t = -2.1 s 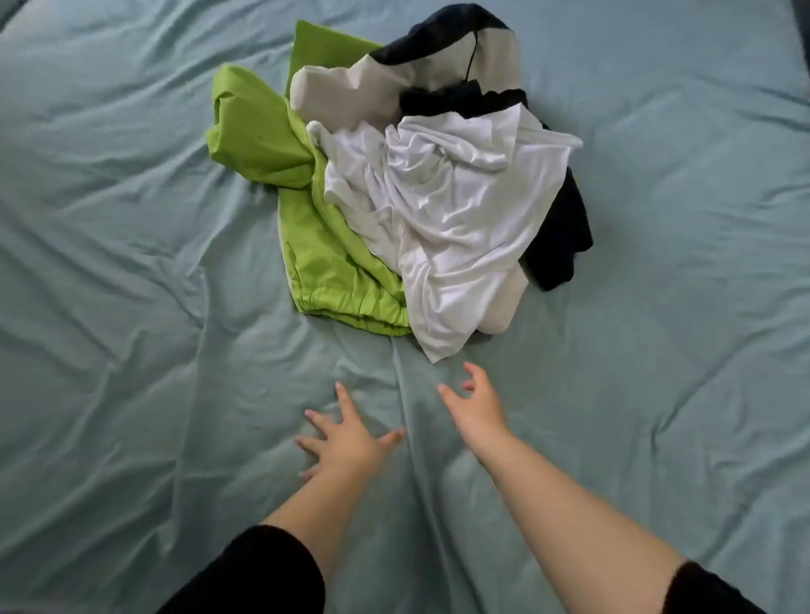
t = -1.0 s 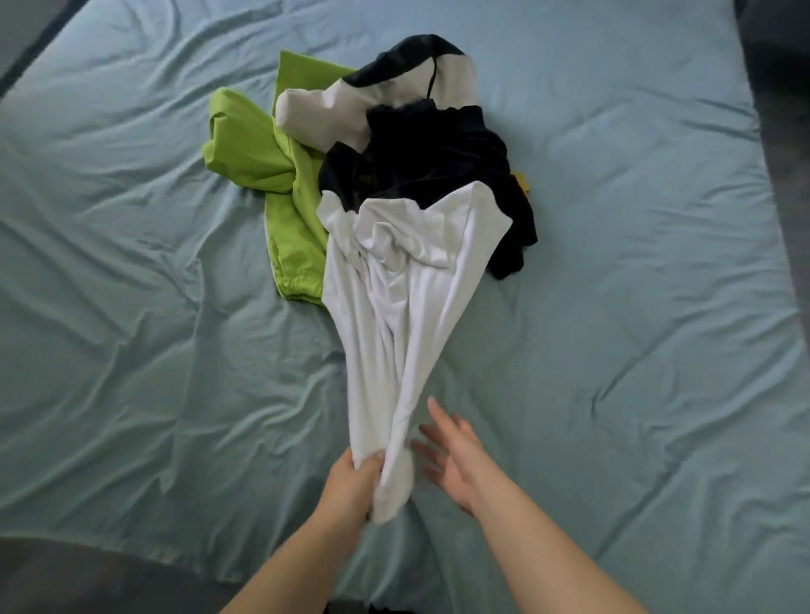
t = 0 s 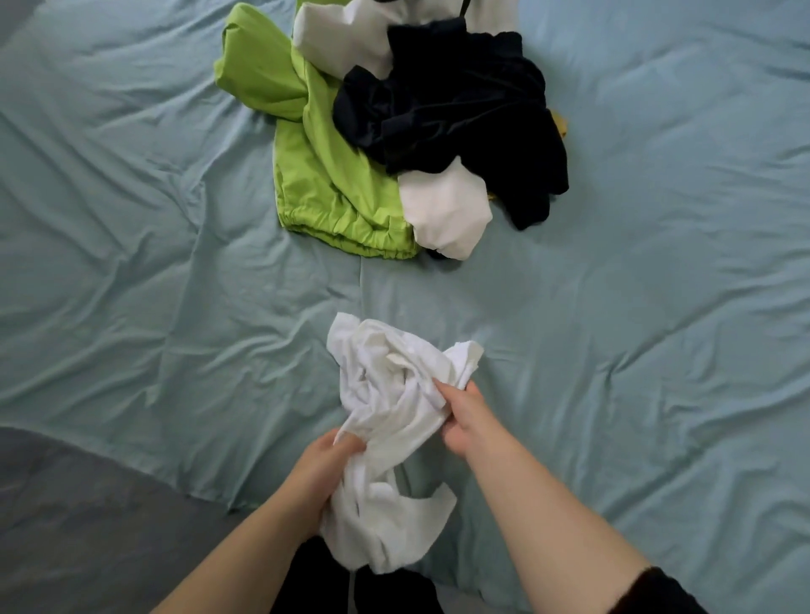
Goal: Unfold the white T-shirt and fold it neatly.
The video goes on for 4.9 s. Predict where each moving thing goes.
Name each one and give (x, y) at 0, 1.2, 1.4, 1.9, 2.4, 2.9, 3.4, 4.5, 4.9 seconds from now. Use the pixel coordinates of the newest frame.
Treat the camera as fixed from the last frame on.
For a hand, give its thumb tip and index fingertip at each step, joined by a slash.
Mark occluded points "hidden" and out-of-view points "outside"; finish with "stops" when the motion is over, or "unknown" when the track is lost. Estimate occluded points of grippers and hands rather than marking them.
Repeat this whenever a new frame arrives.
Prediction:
white T-shirt with red print: (390, 424) (522, 477) (539, 491) (527, 488) (521, 495) (520, 428) (515, 330) (533, 311) (517, 358)
left hand: (360, 442)/(372, 442) (459, 442)/(462, 428) (500, 448)/(491, 439) (464, 417)/(447, 420) (435, 457)/(406, 462) (413, 361)/(403, 362) (409, 228)/(411, 228) (525, 409)/(529, 410) (450, 429)/(441, 424)
right hand: (427, 384)/(437, 363) (653, 500)/(636, 490) (663, 498)/(662, 473) (604, 454)/(607, 458) (536, 426)/(523, 420) (633, 366)/(633, 362) (624, 273)/(620, 275) (593, 444)/(589, 441) (575, 468)/(575, 479)

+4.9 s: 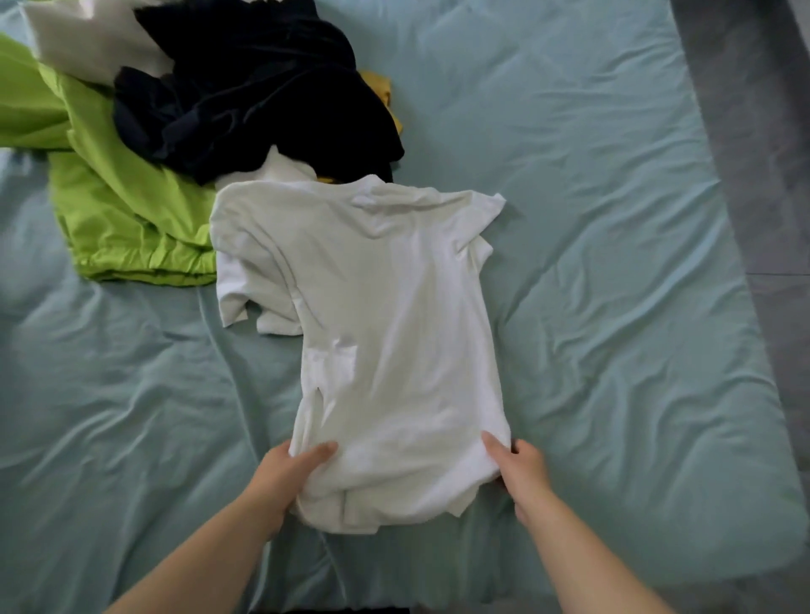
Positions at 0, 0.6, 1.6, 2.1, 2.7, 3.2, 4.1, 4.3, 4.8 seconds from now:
white T-shirt with red print: (386, 348) (352, 390) (356, 427) (356, 420) (343, 412) (334, 399) (305, 380) (297, 381) (267, 372)
left hand: (336, 447)/(328, 444) (205, 524)/(204, 543) outside (349, 601)/(308, 508) (236, 402)/(219, 382) (242, 297)/(222, 283) (146, 294)/(138, 303) (145, 294)/(129, 302) (102, 298)/(98, 289)
right hand: (481, 439)/(484, 449) (474, 531)/(482, 538) outside (421, 571)/(441, 504) (293, 444)/(303, 390) (253, 366)/(274, 328) (258, 364)/(271, 324) (254, 339)/(262, 322) (225, 261)/(227, 239)

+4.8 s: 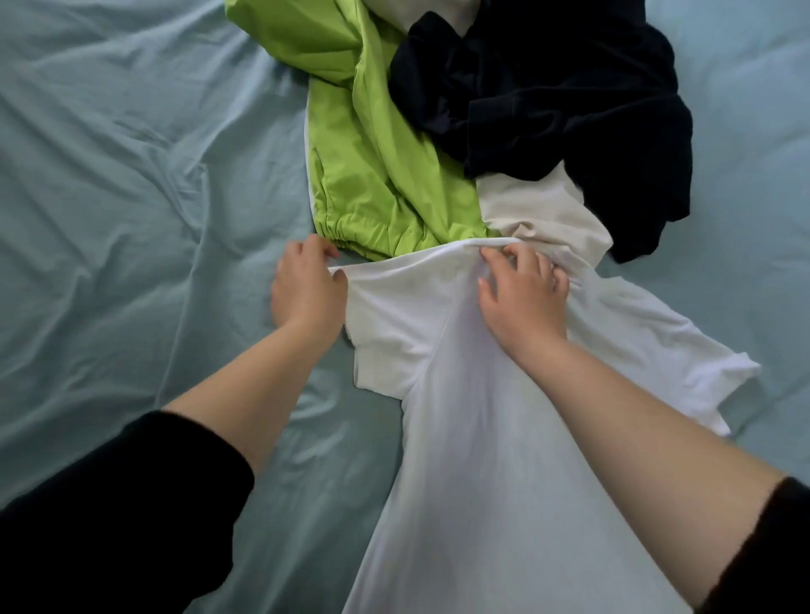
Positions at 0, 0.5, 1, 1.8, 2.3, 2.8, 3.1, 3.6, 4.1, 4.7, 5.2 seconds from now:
white T-shirt with red print: (525, 437) (536, 462) (550, 486) (638, 464) (667, 464) (598, 454) (586, 491) (541, 482) (542, 493) (571, 534) (580, 553)
left hand: (336, 270)/(333, 257) (419, 412)/(414, 301) (571, 451)/(557, 374) (750, 375)/(728, 337) (794, 385)/(790, 384) (663, 421)/(642, 355) (654, 452)/(651, 393) outside/(538, 594) outside outside outside
right hand: (483, 278)/(485, 252) (426, 377)/(457, 311) (665, 467)/(662, 446) (728, 458)/(737, 463) (734, 467)/(737, 477) (685, 444)/(697, 403) (660, 474)/(679, 434) outside outside outside outside

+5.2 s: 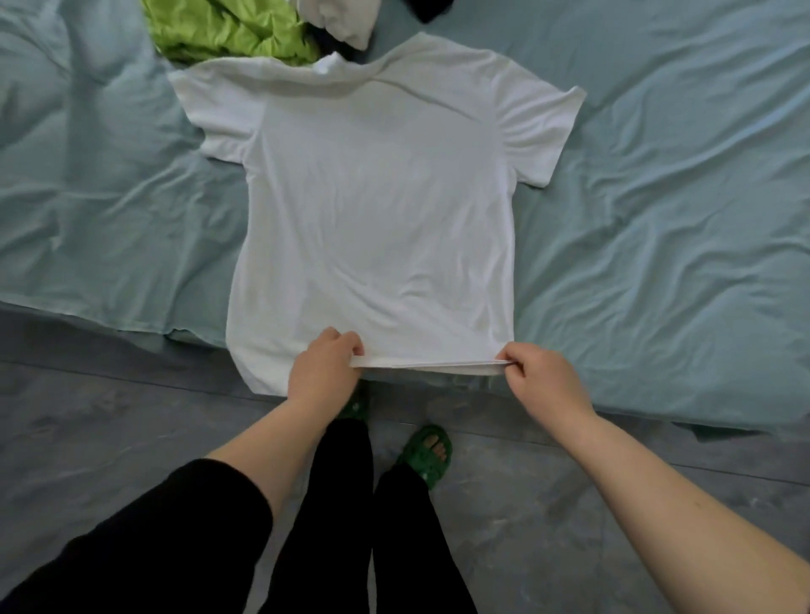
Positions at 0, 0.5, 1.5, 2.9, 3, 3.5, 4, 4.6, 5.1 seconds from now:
white T-shirt with red print: (377, 215) (376, 217) (370, 204) (377, 198) (379, 201) (375, 194) (371, 183) (376, 179) (372, 168)
left hand: (349, 363)/(357, 356) (204, 388)/(229, 392) (233, 185)/(252, 192) (299, 75)/(296, 78) (298, 78)/(299, 76) (335, 185)/(322, 183) (289, 148)/(273, 156) (294, 83)/(294, 75) (342, 145)/(329, 100)
right hand: (512, 364)/(498, 367) (528, 384)/(502, 386) (517, 193)/(498, 194) (467, 87)/(465, 98) (471, 87)/(468, 96) (419, 177)/(447, 186) (465, 166)/(488, 171) (478, 96)/(473, 84) (415, 140)/(433, 106)

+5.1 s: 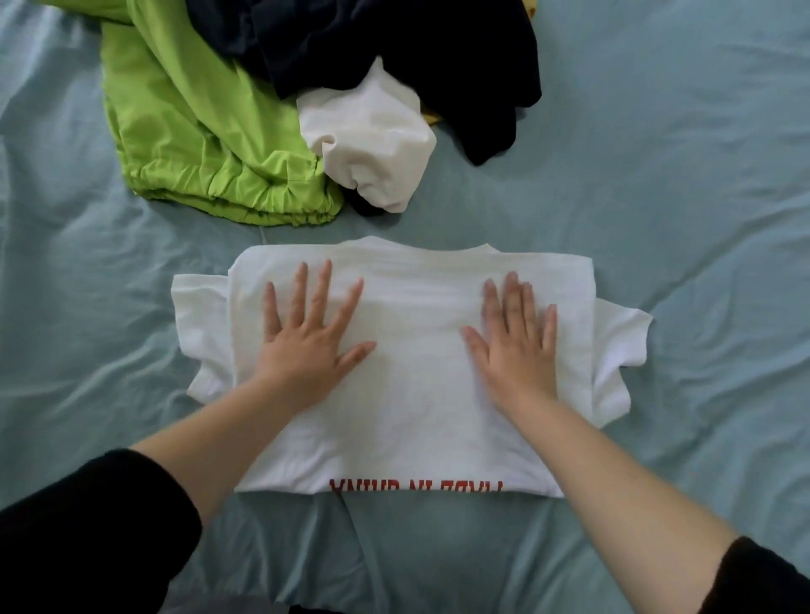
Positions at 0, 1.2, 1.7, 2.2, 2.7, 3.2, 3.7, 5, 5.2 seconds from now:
white T-shirt with red print: (410, 370) (499, 395) (506, 404) (459, 386) (452, 382) (420, 368) (418, 375) (331, 399) (333, 398)
left hand: (374, 340)/(358, 277) (627, 325)/(617, 312) (677, 328)/(679, 324) (533, 327)/(540, 332) (519, 313)/(534, 324) (556, 407)/(575, 343) (373, 380)/(392, 361) (192, 408)/(178, 418) (192, 409)/(177, 418)
right hand: (463, 327)/(485, 281) (617, 413)/(630, 421) (625, 435)/(635, 440) (608, 462)/(619, 459) (611, 475)/(602, 471) (553, 505)/(572, 454) (420, 412)/(415, 411) (205, 263)/(215, 293) (204, 270)/(213, 287)

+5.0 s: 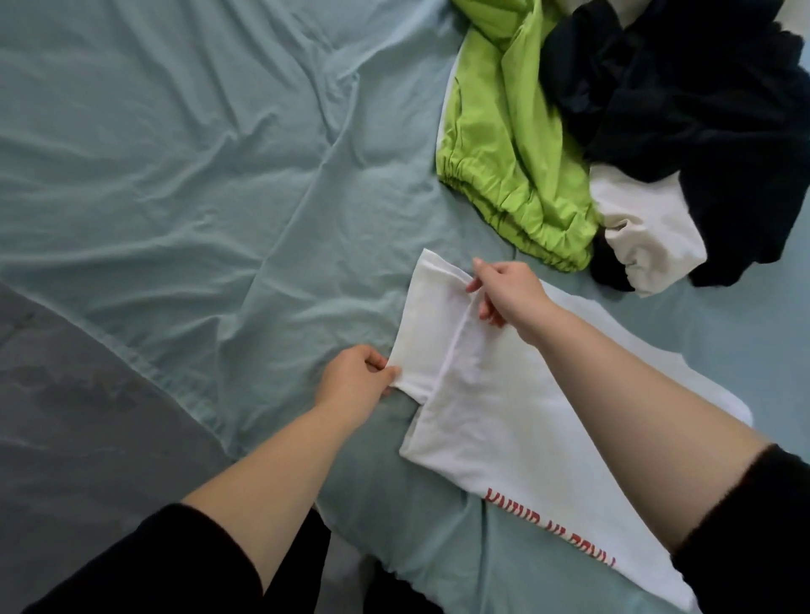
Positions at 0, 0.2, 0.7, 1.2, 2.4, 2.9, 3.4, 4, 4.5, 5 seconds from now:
white T-shirt with red print: (563, 430) (570, 432) (573, 417) (599, 427) (550, 405) (598, 438) (615, 449) (625, 454) (623, 453) (614, 451)
left hand: (398, 369)/(388, 373) (401, 371)/(389, 374) (402, 369)/(398, 374) (477, 415)/(478, 399) (395, 389)/(383, 394) (589, 493)/(594, 492) (635, 534)/(642, 523) (674, 507)/(666, 495) (643, 432)/(651, 373) (581, 513)/(589, 444)
right hand: (478, 261)/(471, 287) (474, 266)/(470, 282) (425, 301)/(443, 289) (516, 318)/(528, 323) (431, 306)/(431, 319) (650, 418)/(645, 401) (684, 451)/(690, 442) (702, 416)/(714, 453) (733, 410)/(750, 403) (603, 498)/(612, 456)

